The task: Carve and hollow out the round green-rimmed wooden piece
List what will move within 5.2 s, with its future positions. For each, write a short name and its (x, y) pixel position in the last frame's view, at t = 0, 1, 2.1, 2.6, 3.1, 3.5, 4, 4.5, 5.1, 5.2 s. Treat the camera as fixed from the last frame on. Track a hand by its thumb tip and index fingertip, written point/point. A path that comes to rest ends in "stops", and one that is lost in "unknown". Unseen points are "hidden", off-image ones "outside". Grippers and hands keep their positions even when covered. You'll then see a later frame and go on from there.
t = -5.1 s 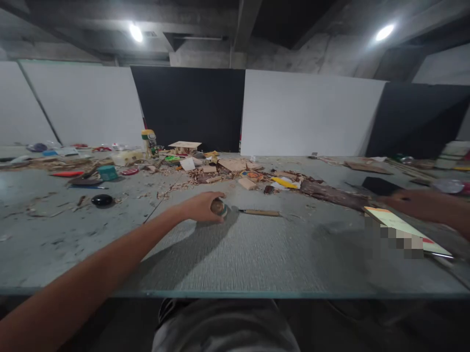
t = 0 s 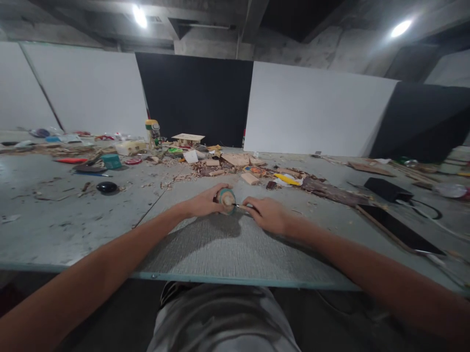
round green-rimmed wooden piece: (226, 198) (227, 198) (229, 194) (228, 199) (230, 205) (231, 207) stops
left hand: (233, 210)/(234, 188) (231, 206)/(234, 188) (238, 200)/(236, 195) (239, 206)/(238, 202) (242, 213)/(240, 204) (243, 215)/(241, 206) (243, 218)/(242, 213) (242, 218)/(243, 214) (242, 219)/(241, 209) (243, 220)/(241, 209)
right hand: (247, 208)/(244, 211) (250, 214)/(236, 209) (251, 204)/(243, 196) (251, 204)/(242, 190) (249, 209)/(240, 194) (247, 210)/(236, 197) (246, 211)/(236, 197) (246, 211)/(233, 198) (250, 211)/(238, 203) (250, 212)/(238, 203)

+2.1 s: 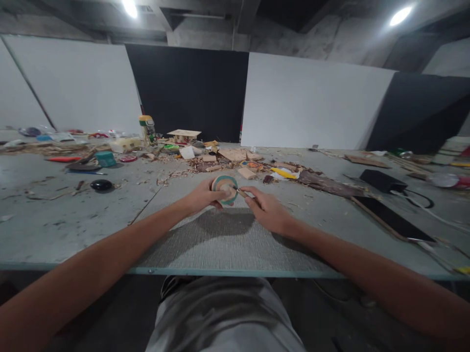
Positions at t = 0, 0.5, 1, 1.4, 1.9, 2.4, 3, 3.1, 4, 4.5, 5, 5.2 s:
round green-rimmed wooden piece: (225, 189) (224, 194) (225, 199) (227, 201) (226, 203) (227, 204) (228, 203) (229, 203) (227, 191) stops
left hand: (234, 194)/(232, 189) (235, 200)/(234, 196) (238, 207)/(236, 199) (239, 209)/(236, 200) (238, 212)/(238, 207) (238, 212)/(238, 208) (237, 213)/(237, 203) (239, 214)/(237, 203) (238, 201)/(235, 201) (236, 197)/(234, 198) (232, 199)/(229, 200) (232, 198)/(230, 198)
right hand: (246, 199)/(239, 191) (247, 198)/(238, 184) (244, 203)/(236, 189) (242, 204)/(232, 192) (242, 206)/(232, 192) (242, 205)/(229, 193) (246, 205)/(234, 198) (246, 206)/(234, 198) (243, 198)/(234, 195) (247, 198)/(239, 186) (245, 200)/(236, 191) (243, 200)/(235, 193)

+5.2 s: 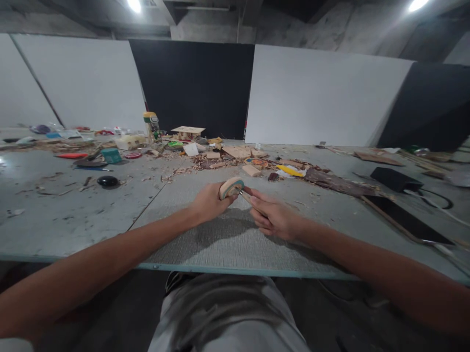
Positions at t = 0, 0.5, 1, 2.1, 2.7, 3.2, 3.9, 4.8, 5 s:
round green-rimmed wooden piece: (231, 188) (234, 187) (228, 183) (229, 186) (230, 190) (232, 198) (226, 191) (227, 194) (227, 195)
wooden-handled carving knife: (252, 200) (250, 198) (261, 191) (247, 197) (252, 195) (251, 202) (247, 187) (246, 194) (247, 195)
left hand: (237, 196)/(235, 196) (239, 194)/(236, 194) (236, 188)/(232, 182) (237, 190)/(232, 178) (234, 192)/(233, 193) (235, 207)/(235, 204) (230, 199)/(236, 179) (225, 202)/(236, 184) (224, 203)/(235, 183)
right hand: (248, 198)/(239, 190) (249, 197)/(240, 191) (255, 184)/(252, 187) (247, 200)/(240, 195) (253, 198)/(245, 191) (252, 207)/(242, 196) (244, 190)/(241, 188) (248, 196)/(241, 193) (249, 202)/(239, 193)

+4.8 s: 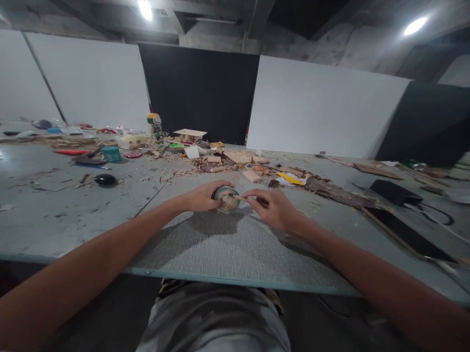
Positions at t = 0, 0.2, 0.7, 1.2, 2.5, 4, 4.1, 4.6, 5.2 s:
round green-rimmed wooden piece: (226, 198) (226, 199) (226, 200) (226, 200) (224, 200) (227, 194) (228, 194) (227, 190) (226, 188)
left hand: (225, 207)/(236, 189) (223, 208)/(236, 188) (226, 212)/(235, 189) (231, 209)/(235, 190) (228, 208)/(234, 192) (233, 204)/(231, 195) (233, 206)/(238, 192) (232, 200)/(241, 180) (234, 201)/(240, 180)
right hand: (249, 202)/(241, 198) (249, 208)/(239, 198) (249, 204)/(235, 198) (248, 205)/(236, 197) (246, 208)/(233, 200) (244, 208)/(231, 200) (243, 212)/(230, 201) (249, 204)/(234, 191) (250, 203)/(234, 191)

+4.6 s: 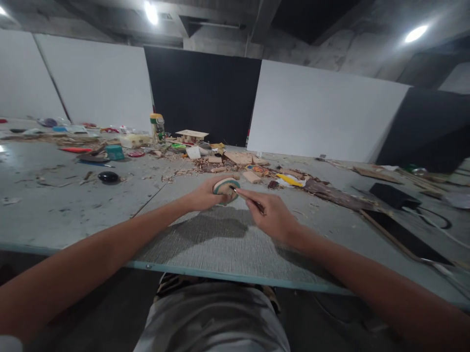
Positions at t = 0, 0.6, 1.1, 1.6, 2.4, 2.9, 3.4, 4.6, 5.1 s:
left hand: (231, 198)/(240, 179) (233, 199)/(240, 179) (233, 200)/(240, 180) (229, 204)/(237, 183) (234, 193)/(236, 178) (230, 200)/(236, 180) (233, 198)/(237, 180) (230, 202)/(234, 180) (233, 196)/(235, 197)

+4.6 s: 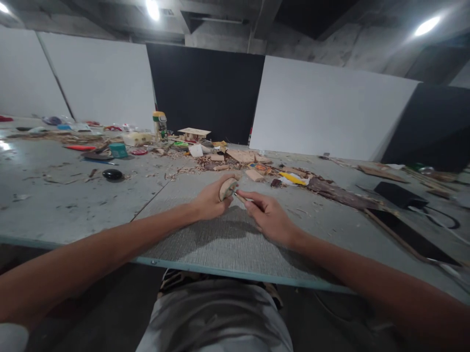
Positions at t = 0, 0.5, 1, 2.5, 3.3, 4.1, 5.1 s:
round green-rimmed wooden piece: (228, 189) (226, 186) (227, 187) (226, 196) (223, 199) (226, 200) (222, 203)
wooden-handled carving knife: (245, 199) (245, 191) (250, 191) (245, 197) (243, 197) (245, 198) (247, 203)
left hand: (233, 200)/(237, 178) (236, 195)/(239, 195) (237, 196)/(238, 188) (227, 176)/(238, 198) (229, 177)/(235, 207) (228, 179)/(236, 209) (231, 183)/(236, 211)

